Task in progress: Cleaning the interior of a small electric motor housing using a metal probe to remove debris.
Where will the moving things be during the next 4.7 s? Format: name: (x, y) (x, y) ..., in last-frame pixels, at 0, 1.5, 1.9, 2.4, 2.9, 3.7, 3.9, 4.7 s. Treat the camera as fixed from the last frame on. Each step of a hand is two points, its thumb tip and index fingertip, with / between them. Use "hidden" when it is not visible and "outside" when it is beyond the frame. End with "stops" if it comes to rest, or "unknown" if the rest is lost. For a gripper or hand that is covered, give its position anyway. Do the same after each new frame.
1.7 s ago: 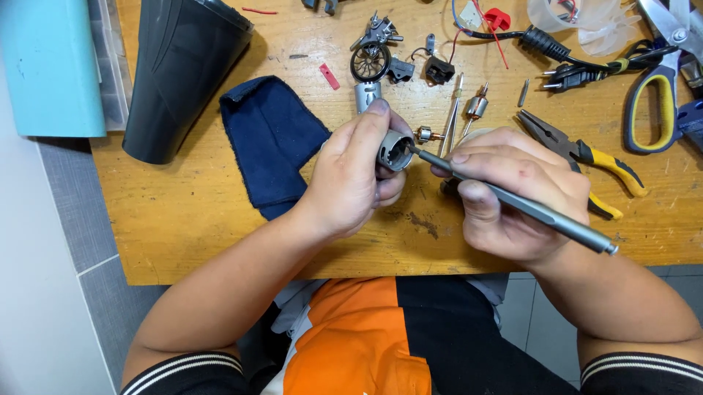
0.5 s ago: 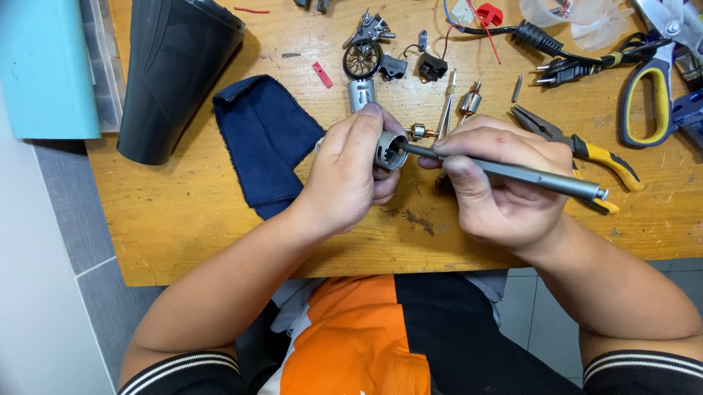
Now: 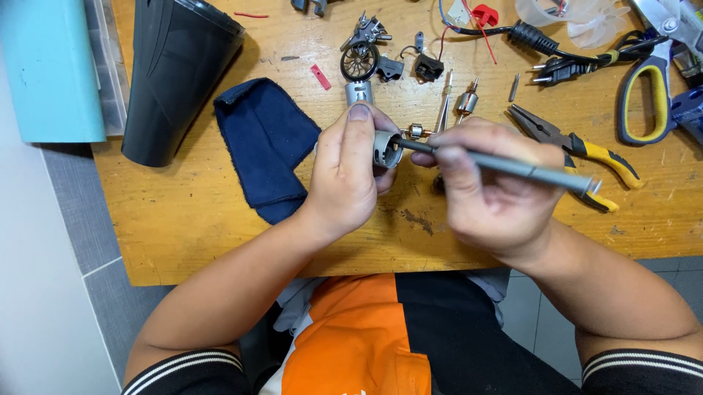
small silver motor housing: (386, 150) (383, 154) (375, 137) (385, 155) (373, 139) (378, 147) (378, 147) (382, 154)
gray precision screwdriver probe: (500, 165) (502, 168) (479, 204) (496, 196) (490, 209) (450, 208) (481, 173) (493, 172)
left hand: (363, 110)/(391, 134) (367, 109)/(393, 140) (345, 94)/(385, 122) (370, 110)/(395, 141) (351, 91)/(384, 124) (358, 108)/(388, 134) (360, 109)/(383, 137) (368, 108)/(384, 143)
right hand: (438, 150)/(429, 143) (443, 159)/(430, 148) (431, 195)/(429, 161) (451, 185)/(435, 159) (446, 200)/(437, 170) (407, 192)/(408, 173) (421, 169)/(413, 150) (433, 168)/(420, 158)

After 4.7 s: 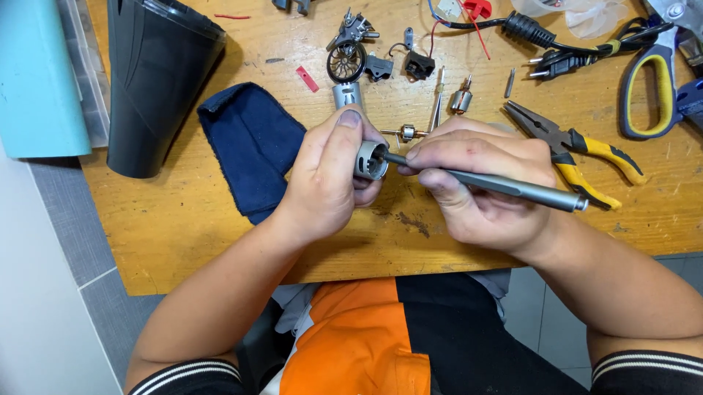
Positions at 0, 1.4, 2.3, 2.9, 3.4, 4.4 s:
small silver motor housing: (371, 160) (374, 160) (373, 158) (361, 145) (361, 160) (377, 186)
gray precision screwdriver probe: (483, 181) (501, 145) (484, 199) (514, 228) (542, 166) (544, 166)
left hand: (354, 114)/(373, 148) (352, 117)/(371, 147) (349, 112)/(378, 145) (339, 102)/(363, 132) (361, 121)/(376, 150) (385, 143)/(412, 151)
right hand: (420, 178)/(408, 166) (438, 141)/(427, 136) (425, 182)/(416, 159) (461, 217)/(449, 181) (500, 161)/(472, 142) (500, 154)/(481, 141)

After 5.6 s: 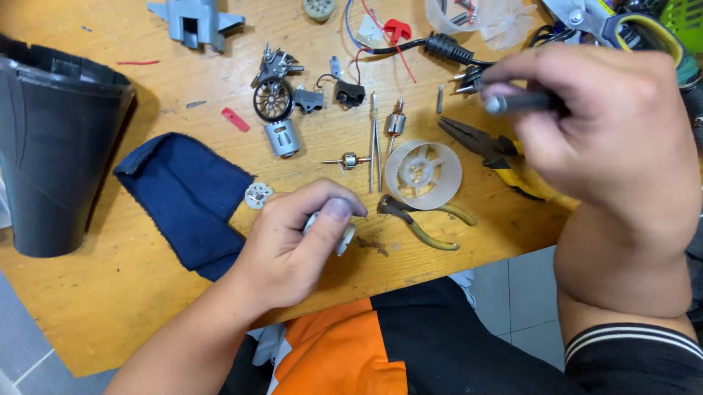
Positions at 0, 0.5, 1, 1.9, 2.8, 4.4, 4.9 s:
small silver motor housing: (338, 234) (330, 218) (365, 263) (367, 246) (355, 243) hidden hidden
gray precision screwdriver probe: (525, 101) (517, 51) (487, 84) (309, 56) (491, 53) (470, 9) (452, 23)
left hand: (344, 204)/(363, 216) (329, 214)/(352, 215) (372, 281)/(393, 254) (367, 270)/(385, 230) (369, 257)/(384, 248) unknown
right hand: (518, 87)/(495, 79) (522, 38)/(504, 28) (471, 57)/(469, 48) (334, 53)/(283, 25) (528, 46)/(494, 33) (498, 0)/outside (488, 20)/(493, 22)

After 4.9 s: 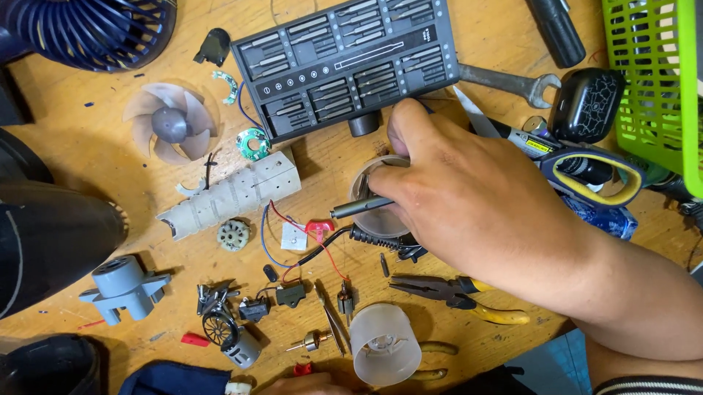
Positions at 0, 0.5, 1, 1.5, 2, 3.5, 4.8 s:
gray precision screwdriver probe: (367, 204) (366, 197) (357, 182) (388, 146) outside outside outside
right hand: (404, 193)/(410, 194) (380, 213)/(403, 187) (377, 193)/(375, 167) (384, 162)/(379, 147) outside outside/(322, 373) outside

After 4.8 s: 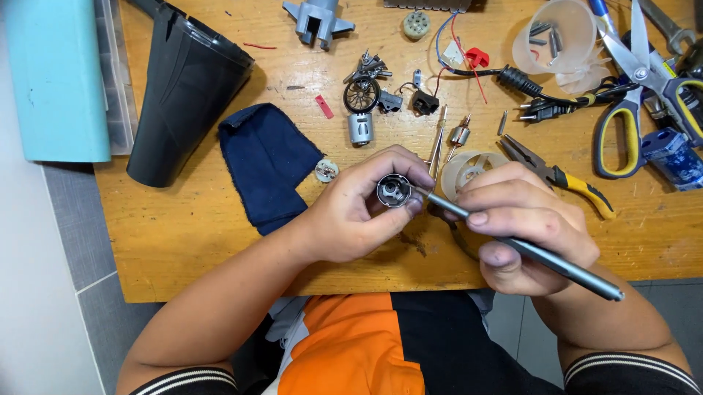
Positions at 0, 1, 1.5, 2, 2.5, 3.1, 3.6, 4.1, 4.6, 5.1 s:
small silver motor housing: (393, 191) (402, 193) (403, 194) (401, 197) (404, 212) (402, 216) (404, 220) (397, 199) (401, 203) (391, 183)
gray precision screwdriver probe: (518, 244) (496, 247) (482, 256) (465, 261) (496, 217) (503, 209) (497, 201) (462, 264) (519, 250) (546, 230)
left hand: (418, 202)/(430, 184) (428, 206)/(432, 179) (427, 205)/(430, 183) (397, 213)/(413, 184) (408, 225)/(409, 201) (408, 224)/(409, 210) (410, 226)/(403, 217) (393, 214)/(413, 198) (398, 217)/(416, 196) (419, 187)/(400, 168)
right hand: (489, 251)/(475, 221) (441, 251)/(447, 213) (432, 252)/(437, 221) (414, 243)/(418, 220) (431, 218)/(428, 202) (440, 215)/(431, 199) (436, 210)/(428, 200) (414, 244)/(421, 220) (452, 247)/(444, 221) (530, 238)/(489, 212)

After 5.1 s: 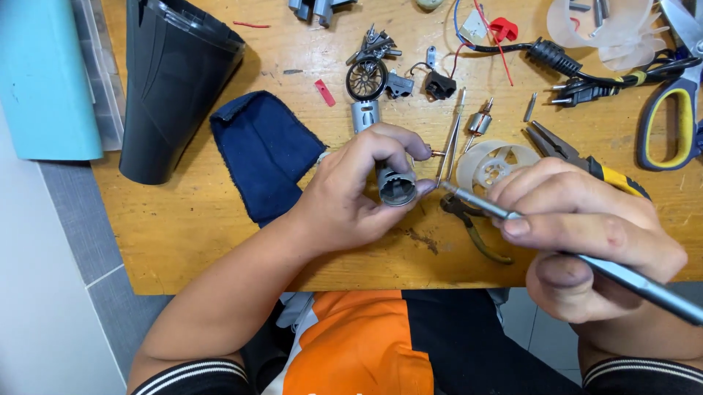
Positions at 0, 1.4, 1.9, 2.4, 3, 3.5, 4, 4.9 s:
small silver motor housing: (395, 185) (404, 195) (396, 213) (394, 212) (394, 215) (395, 221) (389, 214) (377, 201)
gray precision screwdriver probe: (577, 256) (504, 254) (506, 260) (507, 263) (505, 265) (497, 269) (464, 271) (417, 288)
left hand: (428, 189)/(406, 170) (423, 193)/(437, 175) (442, 219)/(407, 200) (435, 211)/(407, 198) (443, 221)/(406, 204) (441, 224)/(404, 209) (425, 195)/(383, 197) (408, 170)/(376, 188)
right hand: (555, 267)/(507, 227) (479, 231)/(464, 229) (475, 247)/(460, 246) (481, 242)/(466, 244) (479, 246)/(466, 251) (470, 252)/(458, 256) (439, 262)/(428, 255) (397, 279)/(404, 270)

